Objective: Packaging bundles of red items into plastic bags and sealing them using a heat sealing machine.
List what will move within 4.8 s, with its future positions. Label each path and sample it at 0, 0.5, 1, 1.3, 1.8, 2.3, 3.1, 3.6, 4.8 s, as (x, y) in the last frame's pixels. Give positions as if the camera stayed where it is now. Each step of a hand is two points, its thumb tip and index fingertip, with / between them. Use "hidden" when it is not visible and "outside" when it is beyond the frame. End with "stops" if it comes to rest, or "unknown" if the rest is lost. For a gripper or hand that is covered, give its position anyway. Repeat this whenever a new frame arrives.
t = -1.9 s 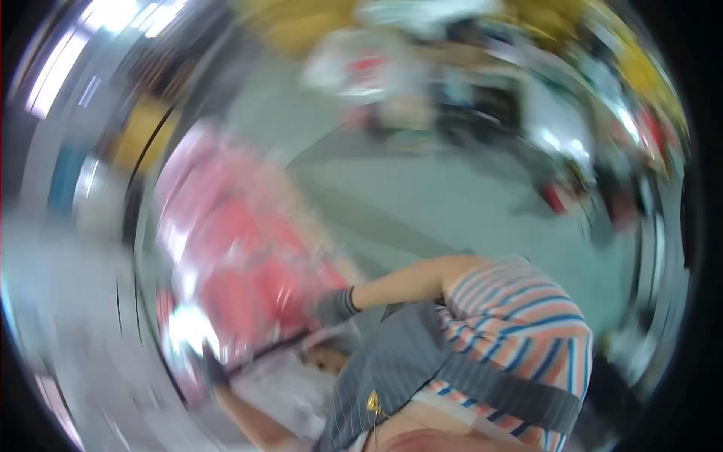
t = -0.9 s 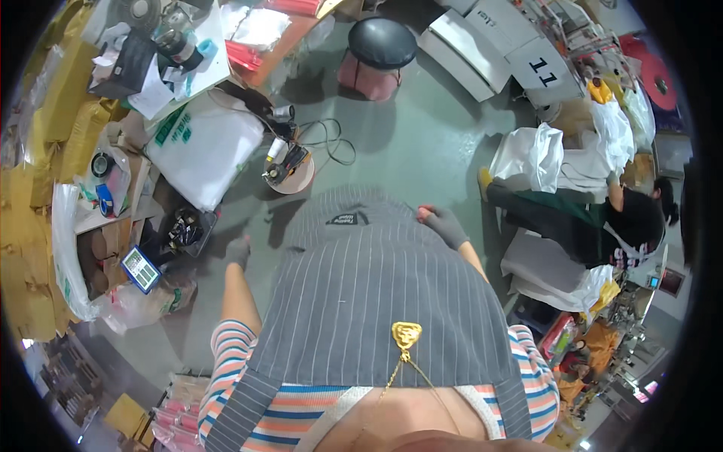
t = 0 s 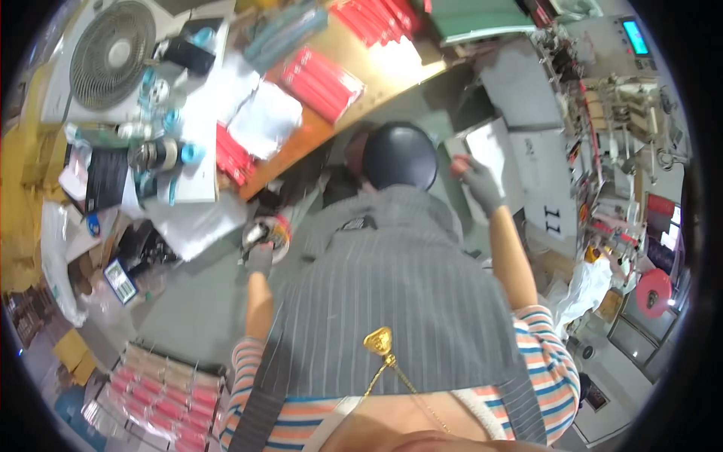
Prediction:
bundle of red paper sleeves: (375, 16) (369, 0) (367, 24) (356, 37) (383, 47) (402, 111) (407, 108) (400, 102) (345, 68)
small clear plastic bag: hidden hidden hidden hidden hidden (278, 116) (376, 57) (400, 88) (345, 60)
left hand: (271, 241)/(267, 244) (303, 110)/(302, 111) (343, 23)/(342, 33) (355, 23)/(347, 25) (400, 67)/(382, 43) (298, 113)/(292, 117) (368, 54)/(364, 67) (399, 111)/(392, 119) (340, 52)/(329, 46)
right hand: (458, 166)/(456, 159) (388, 17)/(403, 8) (365, 6)/(379, 7) (361, 20)/(352, 25) (392, 60)/(381, 30) (376, 78)/(371, 85) (385, 71)/(367, 66) (410, 100)/(406, 102) (321, 13)/(326, 10)

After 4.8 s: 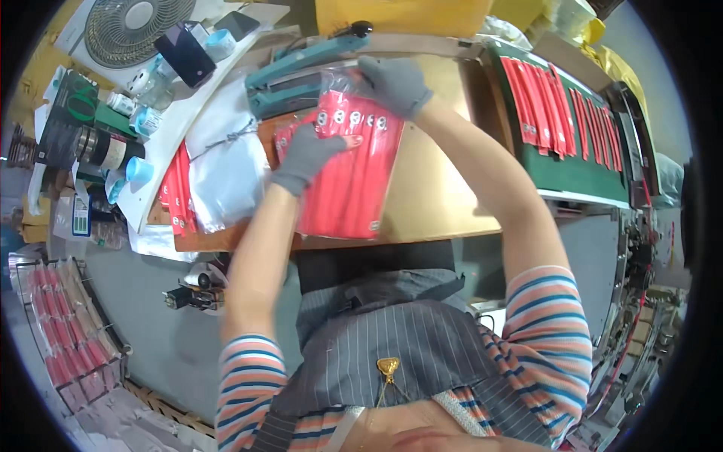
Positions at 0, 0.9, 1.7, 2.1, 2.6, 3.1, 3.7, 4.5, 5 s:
bundle of red paper sleeves: (350, 169) (331, 139) (289, 165) stops
small clear plastic bag: (350, 158) (331, 139) (289, 165) stops
large clear plastic bag: hidden hidden (142, 246) (142, 246) (144, 245) (150, 421) hidden (250, 436) (165, 428)
left hand: (357, 140)/(351, 125) (318, 111)/(315, 109) (212, 231)/(217, 229) (198, 263)/(203, 264) (169, 254)/(169, 257) (215, 402)/(192, 420) (218, 435)/(200, 436) (236, 406)/(232, 397) outside
right hand: (359, 65)/(375, 67) (360, 46)/(367, 50) (295, 260)/(278, 234) (300, 270)/(277, 250) (299, 274)/(283, 246) (212, 392)/(185, 388) (266, 379)/(262, 359) (278, 356)/(271, 349) (201, 353)/(187, 344)

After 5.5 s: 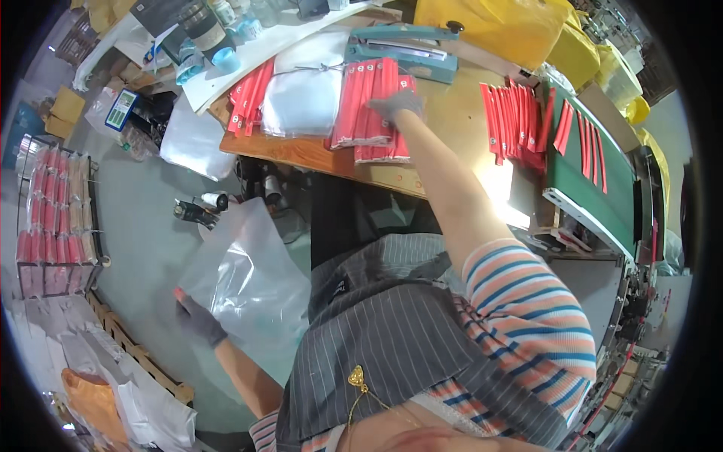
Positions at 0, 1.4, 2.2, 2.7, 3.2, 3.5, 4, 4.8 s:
bundle of red paper sleeves: (366, 104) (261, 254) hidden hidden hidden hidden hidden hidden
bundle of red paper sleeves: (513, 121) (513, 121) (516, 113) (482, 129) (462, 82) (445, 101) (419, 196) (438, 203)
small clear plastic bag: (366, 104) (261, 254) hidden hidden hidden hidden hidden hidden
large clear plastic bag: (249, 277) (243, 251) (257, 227) stops
left hand: (177, 291)/(195, 306) (222, 269)/(215, 259) (174, 204)/(152, 197) (465, 88)/(456, 98) (471, 95)/(463, 76) (446, 135)/(443, 93) (362, 140)/(359, 138) (356, 74)/(363, 86)
right hand: (365, 104)/(399, 89) (265, 252)/(254, 240) (446, 89)/(470, 66) (505, 100)/(514, 122) (478, 92)/(469, 81) (442, 116)/(457, 69) (410, 130)/(401, 133) (452, 137)/(434, 119)

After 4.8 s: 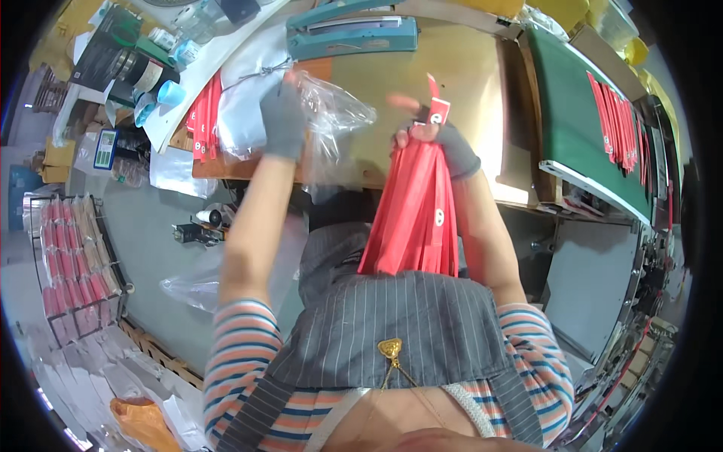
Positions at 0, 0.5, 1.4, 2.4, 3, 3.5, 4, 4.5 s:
bundle of red paper sleeves: (415, 206) (417, 197) (423, 69) (382, 100) (373, 89) (356, 102) stops
small clear plastic bag: (330, 124) (413, 125) (425, 66) (382, 93) (373, 88) (356, 102) stops
teal heat sealer: (351, 31) (351, 31) (351, 31) (349, 32) (350, 44) (334, 30) stops
left hand: (299, 76)/(310, 87) (404, 183)/(386, 192) (381, 22)/(382, 25) (369, 64)/(370, 63) (361, 56)/(359, 58) (305, 68)/(295, 62) (151, 180)/(139, 172) (193, 273)/(167, 255)
right hand: (417, 130)/(396, 109) (431, 155)/(403, 151) (476, 32)/(475, 31) outside (402, 7)/(411, 12) (313, 2)/outside (179, 90)/(164, 85) (217, 229)/(213, 221)

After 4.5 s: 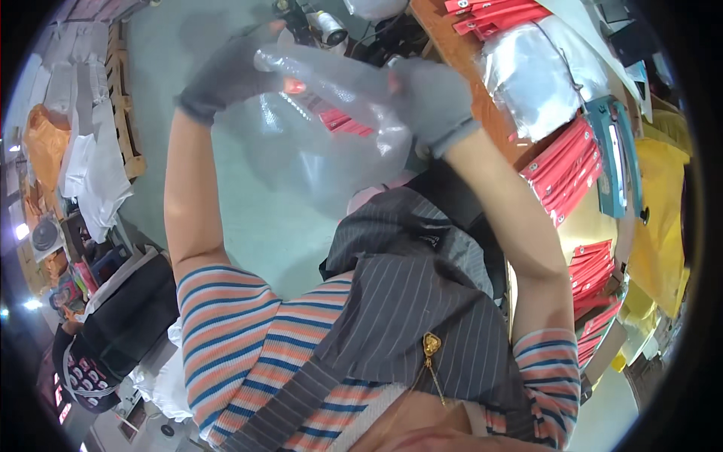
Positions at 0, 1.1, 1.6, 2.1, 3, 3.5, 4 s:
bundle of red paper sleeves: (591, 275) (591, 275) (591, 275) (591, 275) (591, 275) (591, 275) (584, 260)
large clear plastic bag: (333, 124) (342, 144) stops
light blue label roll: hidden outside outside (320, 5) (565, 33) outside outside
left hand: (289, 77)/(279, 22) outside outside outside (313, 50)/(326, 48) (319, 17)/(334, 15) (594, 228)/(591, 210)
right hand: (392, 86)/(397, 74) outside outside outside (590, 47)/(584, 37) (578, 74)/(599, 58) (595, 266)/(588, 286)

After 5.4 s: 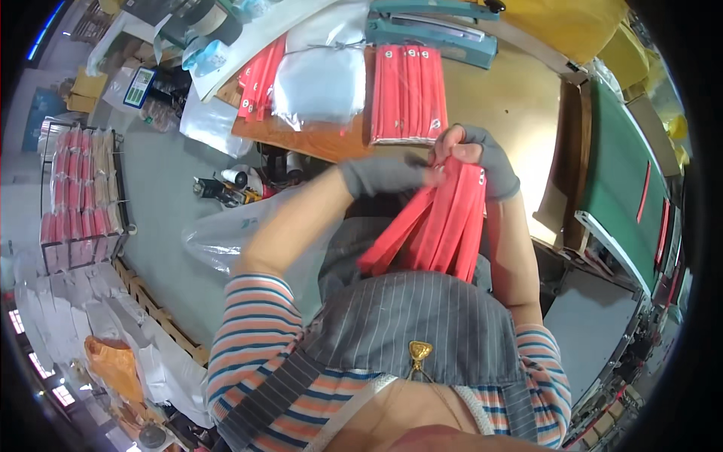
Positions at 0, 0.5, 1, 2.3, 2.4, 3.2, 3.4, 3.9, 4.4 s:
bundle of red paper sleeves: (443, 220) (430, 219) (445, 228) (507, 125) (506, 126) (436, 108) (419, 82) (412, 99) (429, 110)
small clear plastic bag: hidden (336, 102) (463, 119) (512, 115) (511, 118) (438, 97) (421, 74) (415, 93) (434, 101)
teal heat sealer: (433, 32) (433, 32) (433, 32) (433, 32) (433, 32) (425, 25) (419, 14) (413, 32) (434, 30)
left hand: (431, 170)/(431, 165) (328, 95)/(334, 102) (442, 106)/(434, 118) (495, 53)/(498, 54) (498, 57)/(501, 59) (431, 72)/(427, 71) (414, 50)/(407, 54) (408, 64)/(396, 68) (402, 71)/(399, 66)
right hand: (460, 150)/(446, 152) (433, 142)/(414, 133) (470, 151)/(452, 126) (589, 133)/(591, 120) (591, 132)/(596, 116) outside outside (475, 22)/(482, 28) (453, 124)/(458, 106)

